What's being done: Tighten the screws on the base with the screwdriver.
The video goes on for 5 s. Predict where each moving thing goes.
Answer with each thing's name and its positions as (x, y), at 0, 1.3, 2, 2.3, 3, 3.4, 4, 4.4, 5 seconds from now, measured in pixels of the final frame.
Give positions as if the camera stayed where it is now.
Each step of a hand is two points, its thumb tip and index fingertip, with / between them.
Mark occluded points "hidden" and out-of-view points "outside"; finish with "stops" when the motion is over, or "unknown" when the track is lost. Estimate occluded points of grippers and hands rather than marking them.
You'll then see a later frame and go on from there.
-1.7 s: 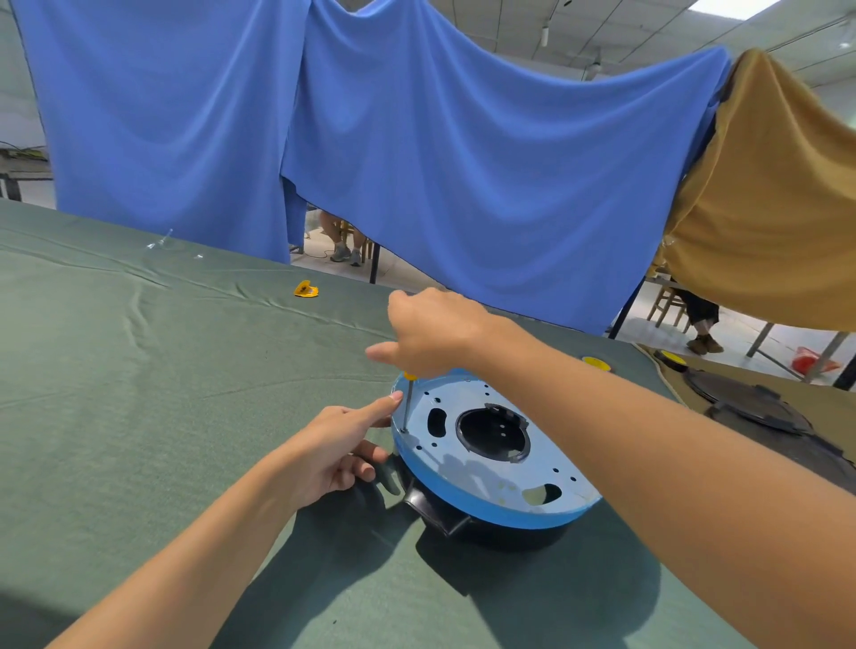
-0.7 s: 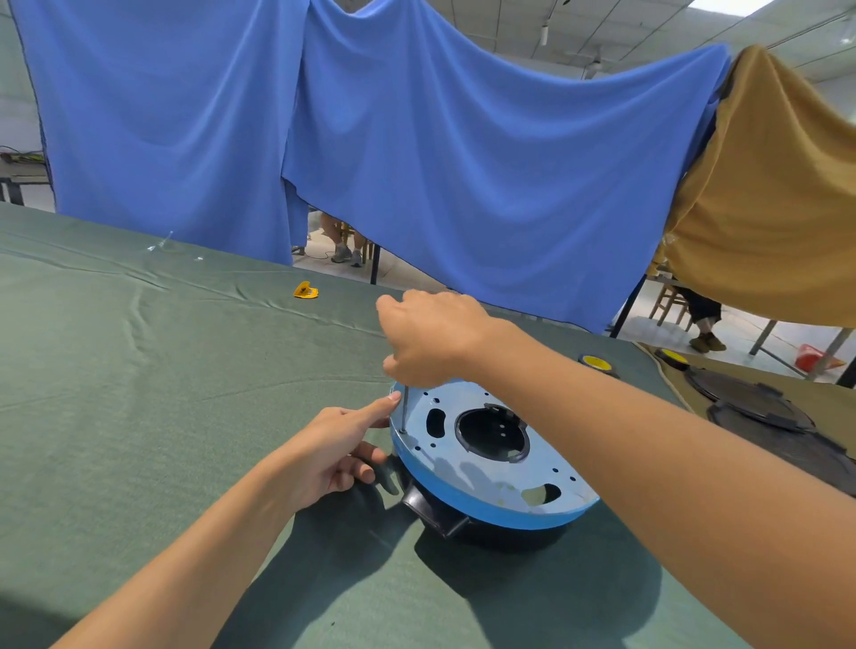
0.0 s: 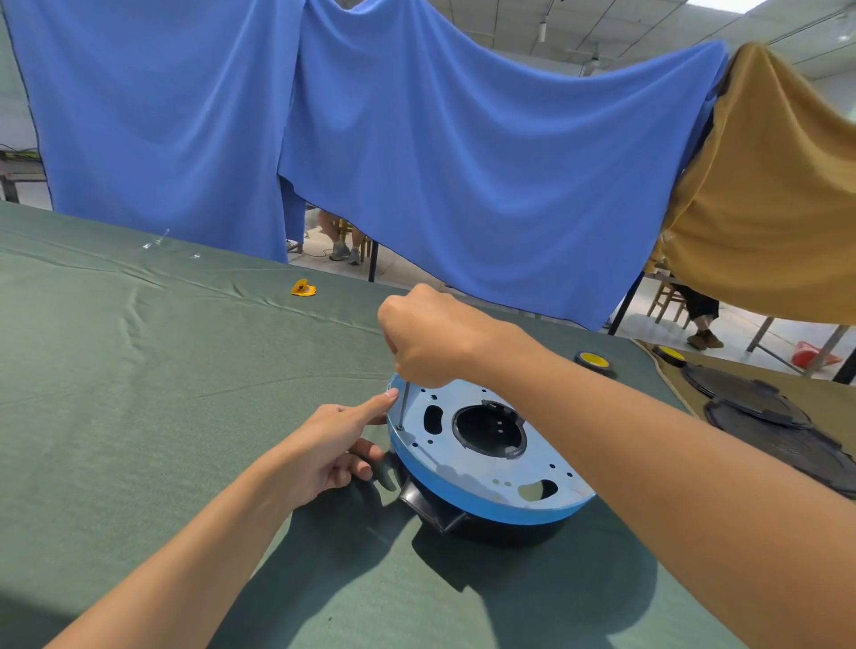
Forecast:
yellow-handled screwdriver: (407, 388) (406, 372) (404, 384) (408, 374) (419, 373) (418, 369) (451, 357) (450, 361) (451, 365)
left hand: (397, 389)/(392, 421) (398, 387)/(391, 420) (398, 386)/(392, 419) (397, 385)/(392, 420) (394, 401)/(410, 397) (412, 427)/(400, 413) (385, 415)/(394, 405) (401, 426)/(391, 406) (389, 420)/(389, 404)
right hand: (415, 344)/(418, 346) (385, 327)/(415, 325) (389, 356)/(399, 342) (382, 335)/(410, 335) (414, 325)/(430, 323) (421, 321)/(433, 318) (448, 311)/(455, 309) (442, 316)/(456, 315) (438, 317)/(454, 316)

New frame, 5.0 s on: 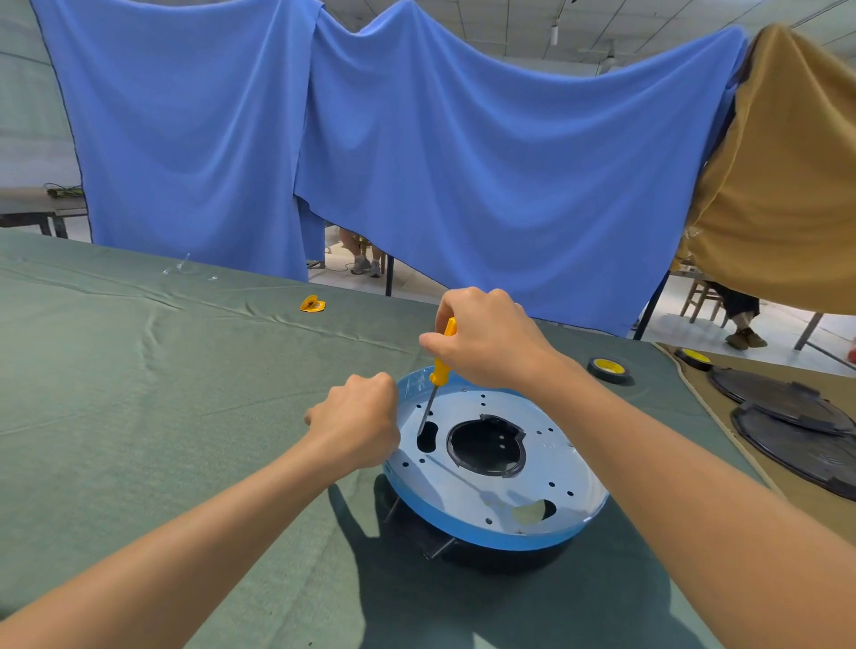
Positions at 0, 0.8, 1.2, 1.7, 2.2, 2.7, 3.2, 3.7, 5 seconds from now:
yellow-handled screwdriver: (439, 379) (416, 384) (412, 379) (407, 381) (406, 392) stops
left hand: (382, 436)/(383, 419) (385, 435)/(390, 428) (384, 434)/(381, 417) (374, 414)/(389, 378) (367, 418)/(395, 417) (367, 419)/(398, 419) (381, 427)/(404, 434) (390, 434)/(406, 431) (388, 433)/(399, 438)
right hand: (423, 331)/(441, 329) (394, 347)/(422, 347) (392, 344)/(415, 341) (387, 346)/(409, 344) (378, 352)/(403, 351) (372, 369)/(394, 343) (375, 377)/(395, 357) (373, 356)/(411, 354) (401, 370)/(392, 369)

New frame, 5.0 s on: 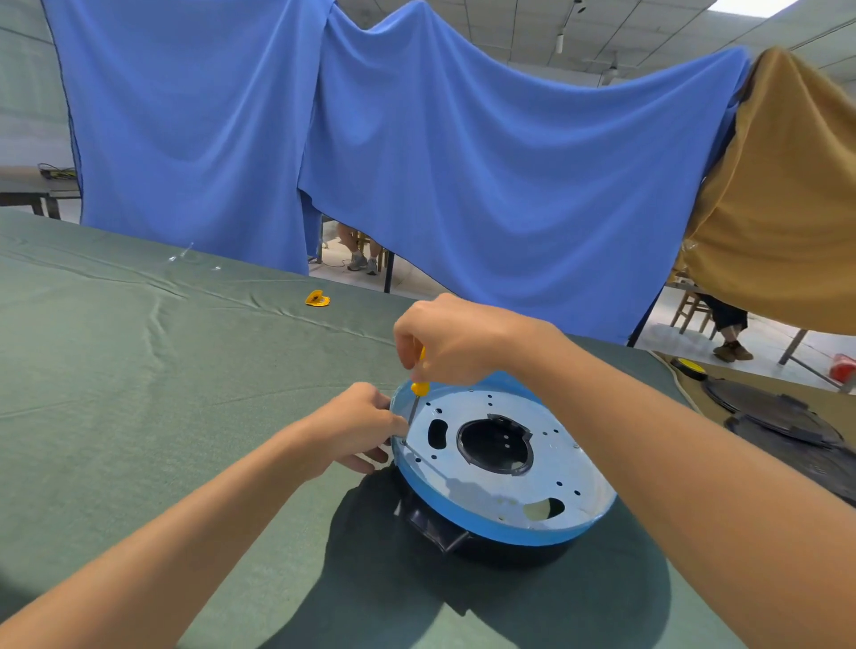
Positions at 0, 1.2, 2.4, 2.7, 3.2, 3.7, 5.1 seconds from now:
yellow-handled screwdriver: (420, 388) (417, 395) (417, 387) (418, 388) (461, 348) (470, 364) (509, 444)
left hand: (401, 428)/(411, 433) (396, 417)/(405, 427) (396, 414)/(408, 421) (396, 414)/(407, 419) (407, 433)/(396, 423) (398, 441)/(393, 426) (411, 391)/(396, 433)
right hand: (419, 366)/(410, 364) (416, 373)/(430, 388) (387, 346)/(433, 356) (402, 359)/(433, 367) (457, 319)/(480, 324) (464, 336)/(483, 348) (451, 433)/(459, 424)

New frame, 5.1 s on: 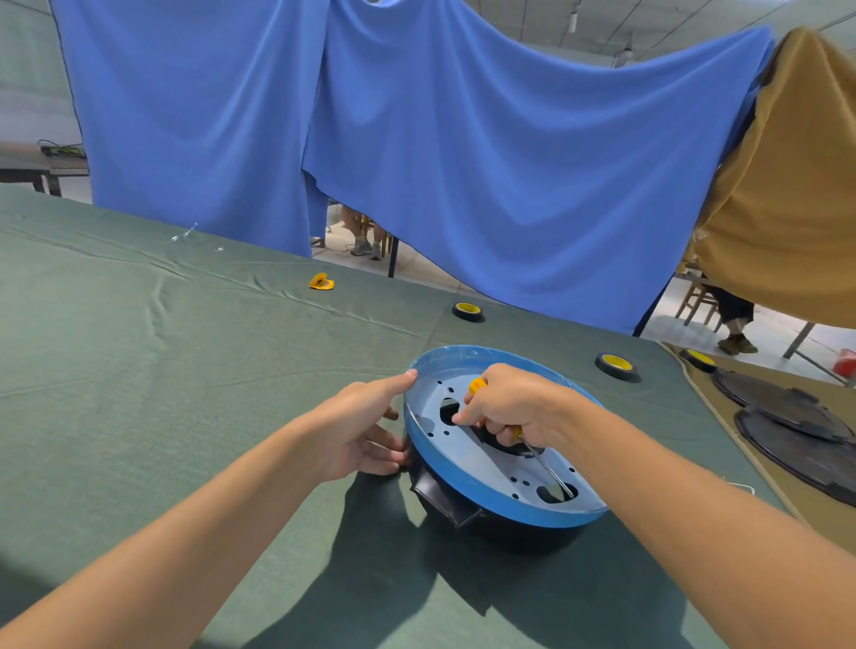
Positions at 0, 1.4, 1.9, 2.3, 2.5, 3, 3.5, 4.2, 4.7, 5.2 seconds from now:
yellow-handled screwdriver: (518, 434) (443, 393) (430, 388) (441, 399) (433, 404) (434, 400) (430, 393) (427, 402) (436, 404) (450, 359)
left hand: (419, 378)/(403, 420) (433, 379)/(390, 409) (433, 382)/(386, 412) (431, 380)/(388, 408) (431, 379)/(388, 409) (436, 384)/(387, 408) (434, 383)/(386, 407) (433, 383)/(383, 406) (434, 385)/(390, 411) (434, 383)/(385, 406)
right hand: (459, 422)/(467, 412) (426, 405)/(413, 405) (426, 396)/(438, 394) (425, 408)/(415, 405) (424, 408)/(412, 405) (427, 407)/(417, 404) (431, 402)/(437, 408) (427, 406)/(426, 412) (434, 407)/(426, 411) (423, 358)/(447, 383)

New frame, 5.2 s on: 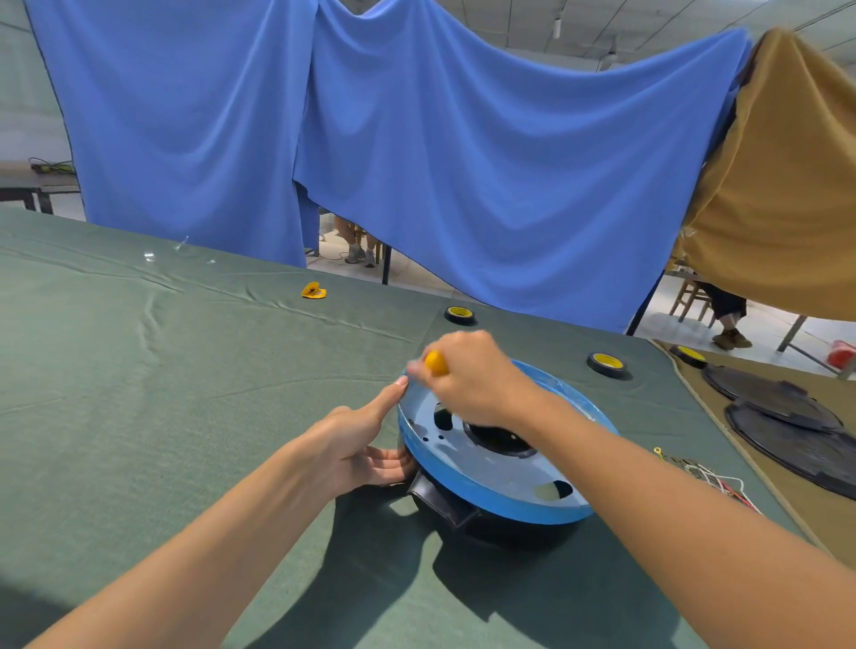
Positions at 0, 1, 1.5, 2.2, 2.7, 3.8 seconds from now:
right hand: (410, 364)/(435, 388) (420, 330)/(442, 346) (404, 340)/(426, 337) (414, 346)/(429, 350) (408, 344)/(444, 344) (412, 316)/(432, 329)

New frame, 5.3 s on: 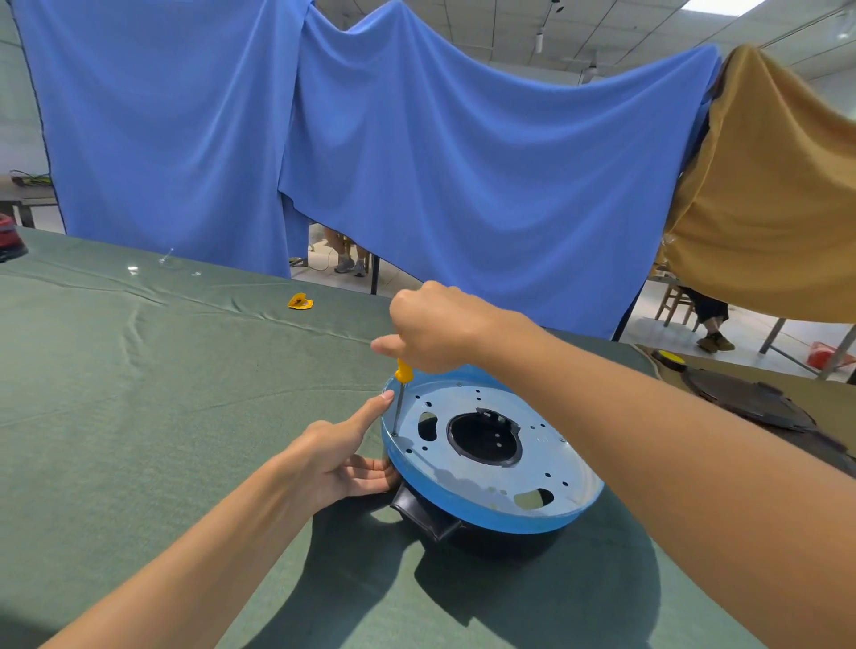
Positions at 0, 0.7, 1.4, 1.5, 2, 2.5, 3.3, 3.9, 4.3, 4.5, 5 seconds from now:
yellow-handled screwdriver: (404, 375) (409, 378) (412, 369) (427, 357) (507, 330) (606, 301) (530, 356) (515, 381) (517, 381) (540, 371) (525, 372)
round blue and black appliance base: (490, 455) (489, 454) (488, 456) (489, 456) (492, 425) (461, 368) (457, 422) (448, 431) (450, 433) (449, 442) (448, 454)
left hand: (402, 399)/(367, 433) (401, 399)/(367, 435) (403, 410)/(374, 433) (403, 425)/(385, 430) (392, 402)/(385, 385) (396, 368)/(415, 330) (474, 447)/(473, 452) (475, 441)/(446, 444) (422, 378)/(392, 374) (396, 380)/(363, 377) (406, 363)/(368, 360)
right hand: (373, 341)/(417, 338) (388, 353)/(424, 344) (401, 337)/(438, 341) (425, 327)/(462, 332) (523, 303)/(548, 339) (633, 294)/(617, 328) (537, 368)/(524, 369) (527, 392)/(519, 387) (534, 389)/(514, 404) (556, 375)/(538, 396) (539, 378)/(527, 397)

